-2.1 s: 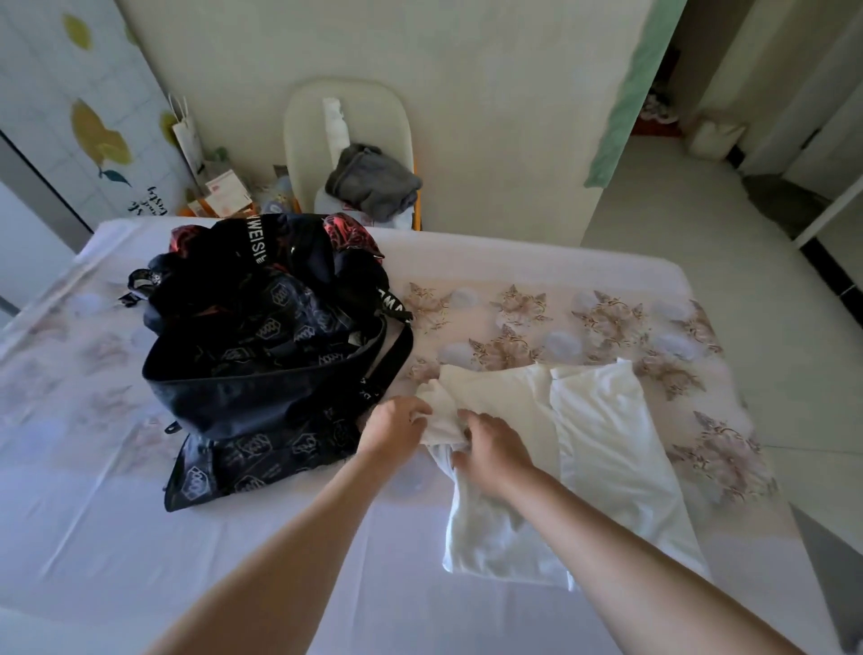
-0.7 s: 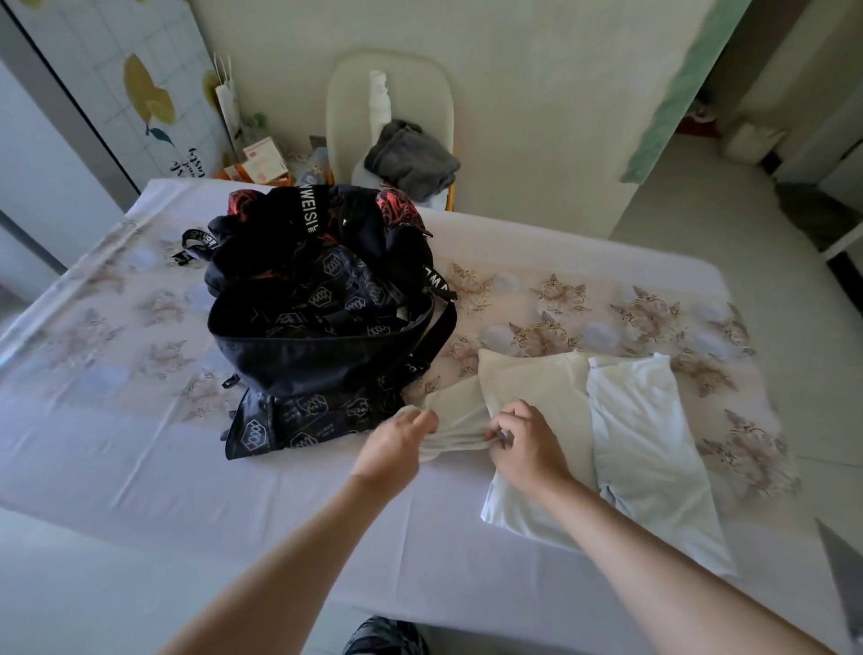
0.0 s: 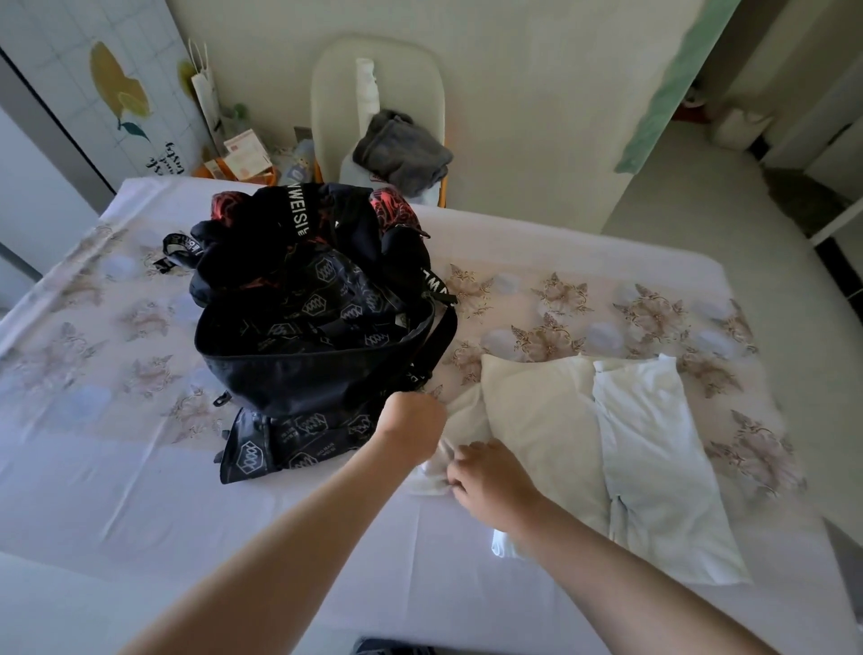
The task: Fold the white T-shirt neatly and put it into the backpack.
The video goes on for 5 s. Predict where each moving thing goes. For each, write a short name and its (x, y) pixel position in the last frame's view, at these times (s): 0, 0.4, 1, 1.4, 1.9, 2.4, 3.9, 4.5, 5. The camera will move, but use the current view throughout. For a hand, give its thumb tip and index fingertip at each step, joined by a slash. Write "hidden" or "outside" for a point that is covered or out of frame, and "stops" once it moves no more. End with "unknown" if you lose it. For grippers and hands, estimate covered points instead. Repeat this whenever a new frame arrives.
white T-shirt: (593, 459) (613, 454) (603, 454) (604, 452) (584, 454) (585, 451) (674, 463) (664, 468) (664, 506)
left hand: (413, 421)/(422, 418) (531, 344)/(522, 322) (516, 381)/(517, 367) (504, 362)/(504, 361) (522, 483)/(538, 445) (470, 437)/(479, 436) (662, 588)/(679, 528) (656, 542)/(658, 536) (616, 512)/(613, 473)
right hand: (463, 495)/(465, 494) (567, 461)/(566, 472) (578, 442)/(588, 441) (620, 416)/(627, 435) (569, 443)/(557, 404) (500, 389)/(468, 378) (714, 493)/(720, 507) (713, 584)/(683, 554) (710, 511)/(707, 501)

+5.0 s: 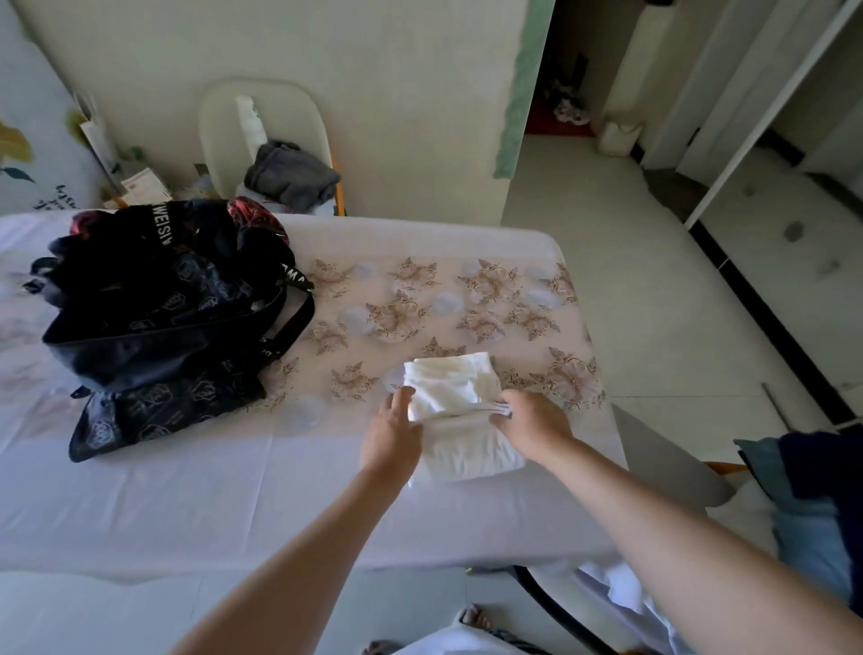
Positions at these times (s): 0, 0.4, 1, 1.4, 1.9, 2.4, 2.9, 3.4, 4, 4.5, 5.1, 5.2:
white T-shirt: (458, 416) (454, 412) (463, 401) (470, 401) (458, 402) (454, 404) (406, 390) (305, 416) (325, 413) (324, 399) stops
black patterned backpack: (169, 321) (169, 321) (169, 321) (169, 321) (169, 321) (169, 321) (169, 321) (169, 321) (169, 321) (179, 310) (203, 334) (201, 333)
left hand: (419, 427)/(416, 396) (455, 488)/(465, 429) (434, 456)/(442, 419) (432, 385)/(427, 357) (445, 376)/(433, 354) (461, 382)/(434, 379) (388, 387)/(390, 350) (259, 404)/(273, 384) (299, 409)/(302, 372) (196, 299)/(205, 281) (109, 313)/(129, 275) (105, 300)/(127, 271)
right hand: (491, 413)/(495, 408) (493, 427)/(482, 400) (489, 445)/(477, 406) (503, 379)/(511, 369) (469, 392)/(474, 361) (478, 400)/(478, 369) (413, 392)/(400, 368) (305, 382)/(298, 378) (321, 384)/(319, 363) (233, 308)/(239, 295) (225, 294)/(194, 266) (221, 285)/(202, 270)

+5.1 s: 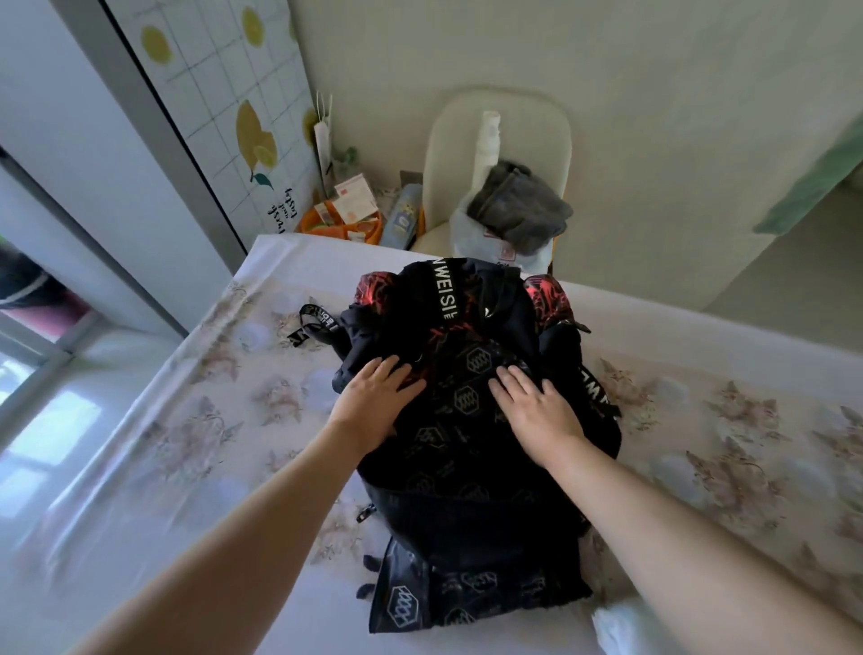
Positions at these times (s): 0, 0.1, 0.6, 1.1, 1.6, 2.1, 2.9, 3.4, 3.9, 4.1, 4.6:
white T-shirt: (628, 631) (628, 631) (628, 631) (628, 631) (628, 631) (628, 631) (678, 653) outside outside outside (558, 510)
black patterned backpack: (469, 439) (469, 440) (499, 488) (488, 469) (488, 463) (483, 467) (477, 487) (477, 487) (477, 487) (477, 487) (488, 521)
left hand: (398, 417)/(422, 371) (399, 402)/(423, 366) (419, 349)/(421, 309) (411, 352)/(408, 360) (423, 363)/(412, 340) (427, 387)/(426, 344) (692, 597)/(696, 556) outside/(702, 639) outside outside/(839, 648) (451, 475)/(494, 441)
right hand: (528, 417)/(494, 371) (528, 407)/(501, 376) (570, 362)/(555, 370) (524, 384)/(491, 364) (520, 371)/(482, 348) (505, 422)/(489, 368) outside/(682, 584) outside/(787, 635) outside/(814, 615) outside/(794, 621) (577, 502)/(564, 447)

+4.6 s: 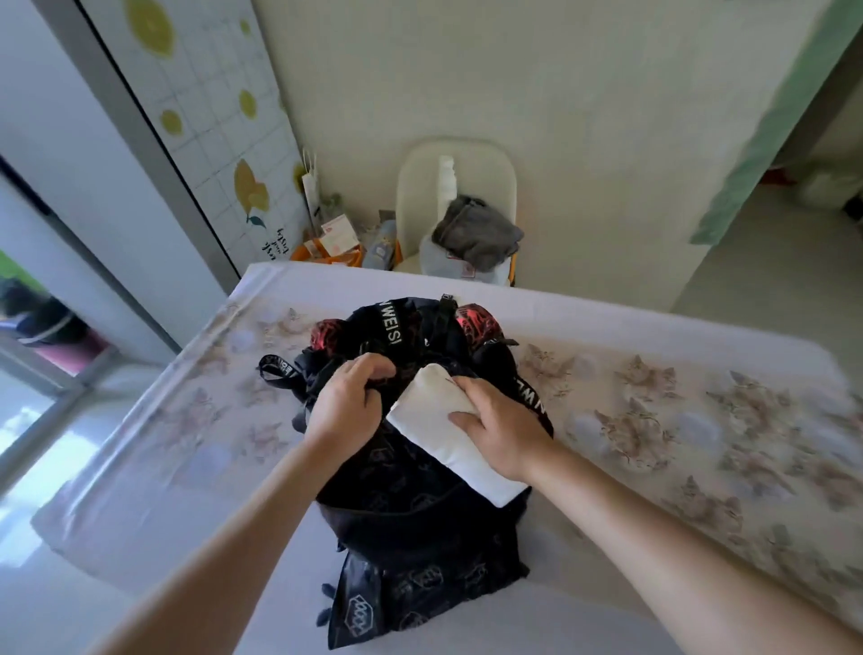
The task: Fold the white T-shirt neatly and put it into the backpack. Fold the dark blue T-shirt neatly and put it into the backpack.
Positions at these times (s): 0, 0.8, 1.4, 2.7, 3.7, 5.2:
white T-shirt: (456, 432) (387, 411) (362, 396) (349, 367) hidden hidden
black patterned backpack: (418, 462) (423, 446) (419, 435) (414, 419) (480, 407) (480, 407)
left hand: (366, 399)/(395, 372) (354, 339)/(373, 324) (373, 294)/(370, 301) (371, 300)/(372, 301) outside unknown
right hand: (451, 408)/(448, 375) (374, 438)/(380, 396) (347, 428)/(369, 376) (336, 393)/(354, 352) outside unknown

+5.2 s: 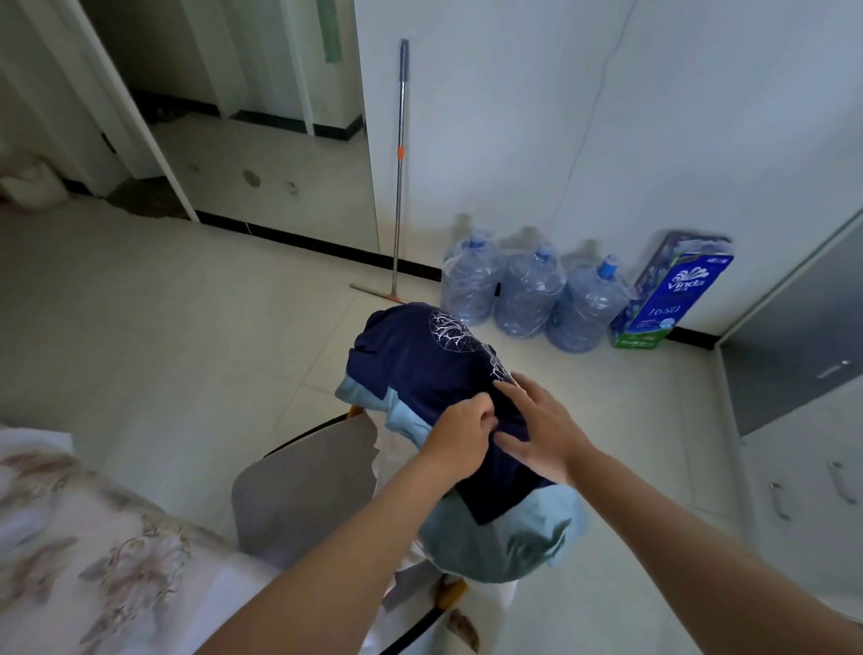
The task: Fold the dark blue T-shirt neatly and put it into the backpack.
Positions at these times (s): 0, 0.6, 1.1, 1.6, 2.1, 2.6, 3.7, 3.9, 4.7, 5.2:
dark blue T-shirt with tree print: (438, 385) (405, 338) (265, 323) outside outside outside outside outside outside outside
left hand: (493, 416)/(488, 422) (405, 331)/(409, 326) (247, 333)/(248, 324) outside outside outside outside outside outside outside
right hand: (496, 436)/(497, 380) (445, 323)/(429, 305) (355, 302)/(339, 293) outside outside outside outside outside outside outside

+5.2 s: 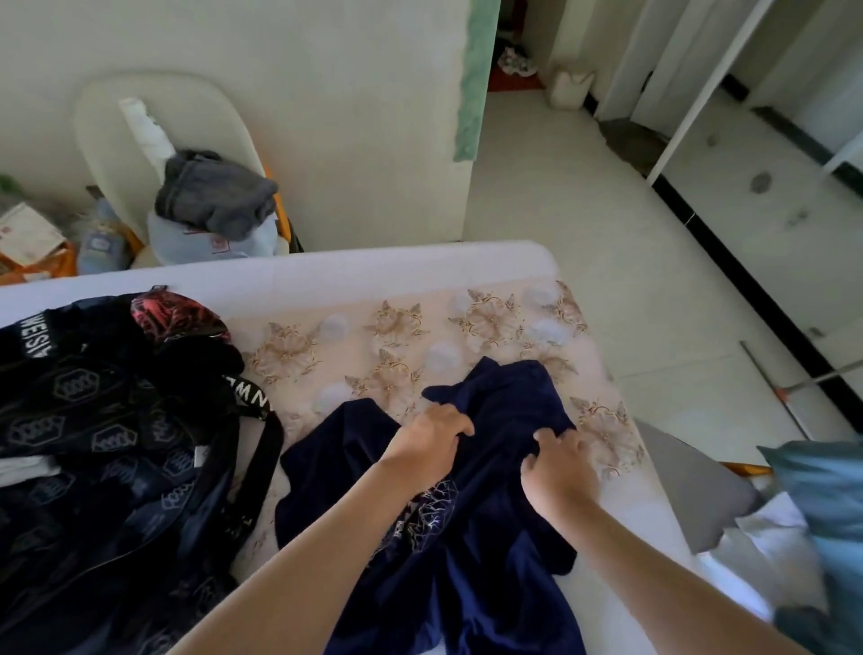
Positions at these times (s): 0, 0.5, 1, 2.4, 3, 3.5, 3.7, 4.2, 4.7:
dark blue T-shirt with tree print: (452, 513) (440, 461) (413, 445) (458, 441) (443, 427) (452, 433) (454, 433) (438, 466) (438, 497)
left hand: (451, 430)/(471, 427) (406, 410)/(375, 374) (380, 398)/(361, 365) (337, 421)/(335, 396) (350, 411)/(362, 405) (357, 466)/(368, 460) (370, 500)/(377, 482) unknown
right hand: (531, 450)/(541, 429) (497, 405)/(498, 366) (472, 391)/(481, 352) (390, 440)/(393, 428) (428, 421)/(431, 396) (441, 430)/(448, 380) (427, 467)/(422, 421) (489, 524)/(467, 463) (517, 640)/(504, 552)

